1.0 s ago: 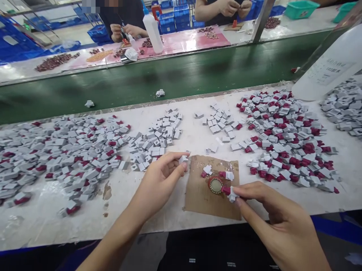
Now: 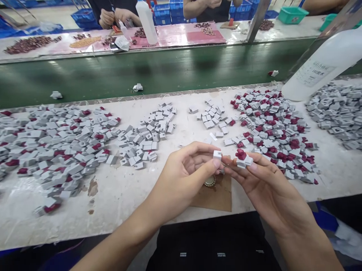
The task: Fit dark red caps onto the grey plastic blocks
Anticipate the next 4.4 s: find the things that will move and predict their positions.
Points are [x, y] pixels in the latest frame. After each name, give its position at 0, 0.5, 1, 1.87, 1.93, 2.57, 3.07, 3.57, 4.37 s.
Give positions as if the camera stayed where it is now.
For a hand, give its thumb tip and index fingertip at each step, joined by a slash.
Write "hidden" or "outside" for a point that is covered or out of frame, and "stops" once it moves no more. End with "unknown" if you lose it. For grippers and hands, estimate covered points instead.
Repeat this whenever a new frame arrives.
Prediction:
grey block with dark red cap: [243, 158] [219, 181] [225, 176] [224, 164] [223, 167] [194, 79] [163, 79] [126, 79] [126, 79]
grey block with dark red cap: [274, 73] [274, 73] [274, 73] [274, 73] [274, 73] [274, 73] [212, 50] [217, 133] [227, 181]
small grey plastic block: [217, 154] [197, 154] [203, 157] [216, 161] [217, 164] hidden hidden hidden hidden
left hand: [227, 159]/[222, 154] [205, 156]/[201, 152] [211, 161]/[206, 155] [226, 166]/[225, 163] [226, 168]/[226, 164] [194, 88]/[194, 86] [198, 78]/[196, 78] [217, 138]/[221, 137] [197, 114]/[200, 114]
right hand: [244, 160]/[243, 157] [224, 183]/[222, 182] [229, 178]/[229, 174] [229, 168]/[230, 164] [227, 169]/[228, 165] [238, 76]/[239, 71] [214, 78]/[215, 74] [221, 136]/[220, 136] [231, 182]/[228, 185]

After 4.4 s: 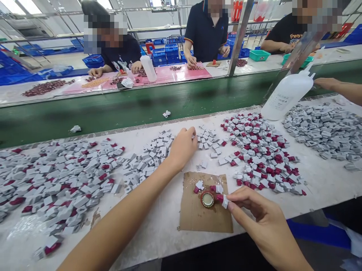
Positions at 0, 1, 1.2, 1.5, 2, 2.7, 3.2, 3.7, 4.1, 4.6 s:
grey block with dark red cap: [223, 200] [215, 202] [214, 201] [225, 191] [222, 186] [218, 126] [189, 106] [177, 104] stops
grey block with dark red cap: hidden [248, 111] [248, 111] [248, 111] [248, 111] [248, 111] [231, 98] [206, 104] [219, 166] [230, 184]
small grey plastic block: hidden [188, 175] [190, 176] [204, 179] [215, 182] hidden hidden hidden hidden hidden
left hand: [194, 138]/[197, 138] [193, 176]/[196, 172] [196, 178]/[197, 175] [212, 183]/[208, 178] [223, 185]/[224, 181] [214, 128]/[215, 128] [189, 108]/[188, 107] [213, 117]/[212, 114] [224, 167]/[225, 174] [184, 135]/[194, 132]
right hand: [227, 201]/[226, 204] [223, 205]/[218, 205] [222, 205]/[217, 207] [232, 193]/[232, 191] [232, 185]/[232, 183] [225, 128]/[223, 119] [224, 96]/[227, 94] [210, 105]/[211, 107] [224, 172]/[217, 166] [234, 190]/[232, 186]

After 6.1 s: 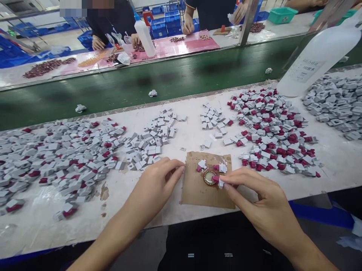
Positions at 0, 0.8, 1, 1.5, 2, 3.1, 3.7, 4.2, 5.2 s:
grey block with dark red cap: [218, 181] [228, 170] [229, 167] [226, 165] [233, 117] [171, 72] stops
grey block with dark red cap: [269, 71] [269, 71] [269, 71] [269, 71] [269, 71] [219, 74] [232, 134] [238, 151] [216, 177]
small grey plastic block: hidden [207, 166] [218, 161] [220, 162] hidden hidden hidden hidden hidden
left hand: [182, 166]/[186, 171] [219, 173]/[213, 167] [227, 168]/[226, 162] [230, 169]/[230, 165] [227, 125]/[227, 125] [217, 88]/[218, 87] [219, 138]/[223, 136] [196, 121]/[201, 123] [176, 163]/[179, 162]
right hand: [225, 184]/[218, 185] [237, 168]/[235, 162] [239, 164]/[238, 160] [234, 167]/[233, 162] [232, 123]/[232, 118] [223, 74]/[223, 84] [236, 143]/[234, 142] [242, 159]/[240, 158] [228, 181]/[222, 181]

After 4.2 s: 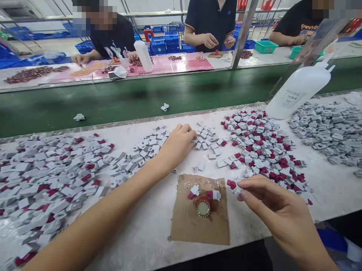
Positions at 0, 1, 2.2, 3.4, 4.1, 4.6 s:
grey block with dark red cap: [235, 188] [210, 223] [205, 226] [214, 186] [187, 105] [123, 114]
grey block with dark red cap: hidden [253, 112] [253, 112] [253, 112] [218, 96] [211, 146]
small grey plastic block: hidden [170, 190] [191, 193] [209, 179] hidden hidden
left hand: [191, 141]/[196, 143] [168, 191]/[172, 188] [196, 197]/[195, 192] [219, 185]/[218, 182] [189, 109]/[187, 104] [214, 148]/[217, 151]
right hand: [239, 190]/[236, 188] [224, 217]/[218, 216] [222, 214]/[217, 218] [219, 182]/[217, 182] [212, 95]/[214, 94] [214, 154]/[215, 145]

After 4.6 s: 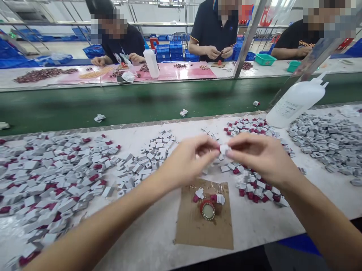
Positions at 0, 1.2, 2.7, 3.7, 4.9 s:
grey block with dark red cap: [222, 149] [218, 226] [224, 172] [159, 129] [159, 129]
grey block with dark red cap: [256, 103] [256, 103] [256, 103] [217, 118] [230, 208]
small grey plastic block: hidden [198, 171] [218, 167] hidden hidden
left hand: [221, 152]/[223, 154] [202, 173]/[199, 170] [226, 171]/[225, 169] [218, 121]/[217, 120] [189, 163]/[194, 161]
right hand: [222, 157]/[223, 149] [223, 217]/[220, 223] [227, 171]/[226, 166] [214, 110]/[219, 114] [233, 207]/[231, 205]

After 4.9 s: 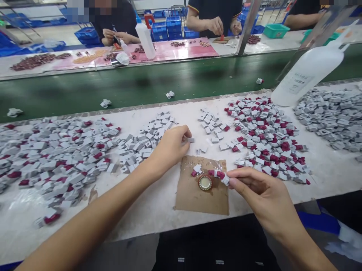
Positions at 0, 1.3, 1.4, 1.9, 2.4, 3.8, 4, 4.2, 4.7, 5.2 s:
grey block with dark red cap: [223, 178] [231, 157] [231, 156] [223, 157] [215, 93] [175, 79] stops
grey block with dark red cap: [260, 81] [260, 81] [260, 81] [260, 81] [260, 81] [211, 90] [230, 99] [244, 108] [259, 147] [230, 163]
small grey plastic block: [191, 140] [218, 151] [220, 152] [218, 157] hidden hidden hidden hidden hidden hidden
small grey plastic block: hidden hidden hidden hidden hidden hidden hidden hidden [218, 125] [216, 159]
left hand: [186, 143]/[191, 141] [224, 158]/[223, 151] [230, 161]/[226, 153] [229, 161]/[224, 158] [214, 104]/[213, 102] [216, 120]/[219, 121] [216, 120]/[223, 124] [216, 126]/[223, 127] [222, 125]/[222, 125] [231, 163]/[228, 158]
right hand: [227, 178]/[226, 177] [241, 154]/[240, 152] [240, 154]/[240, 152] [229, 159]/[229, 158] [224, 99]/[223, 97] [209, 93]/[209, 92] [228, 89]/[227, 97] [238, 105]/[239, 105] [264, 143]/[257, 142] [234, 165]/[231, 156]

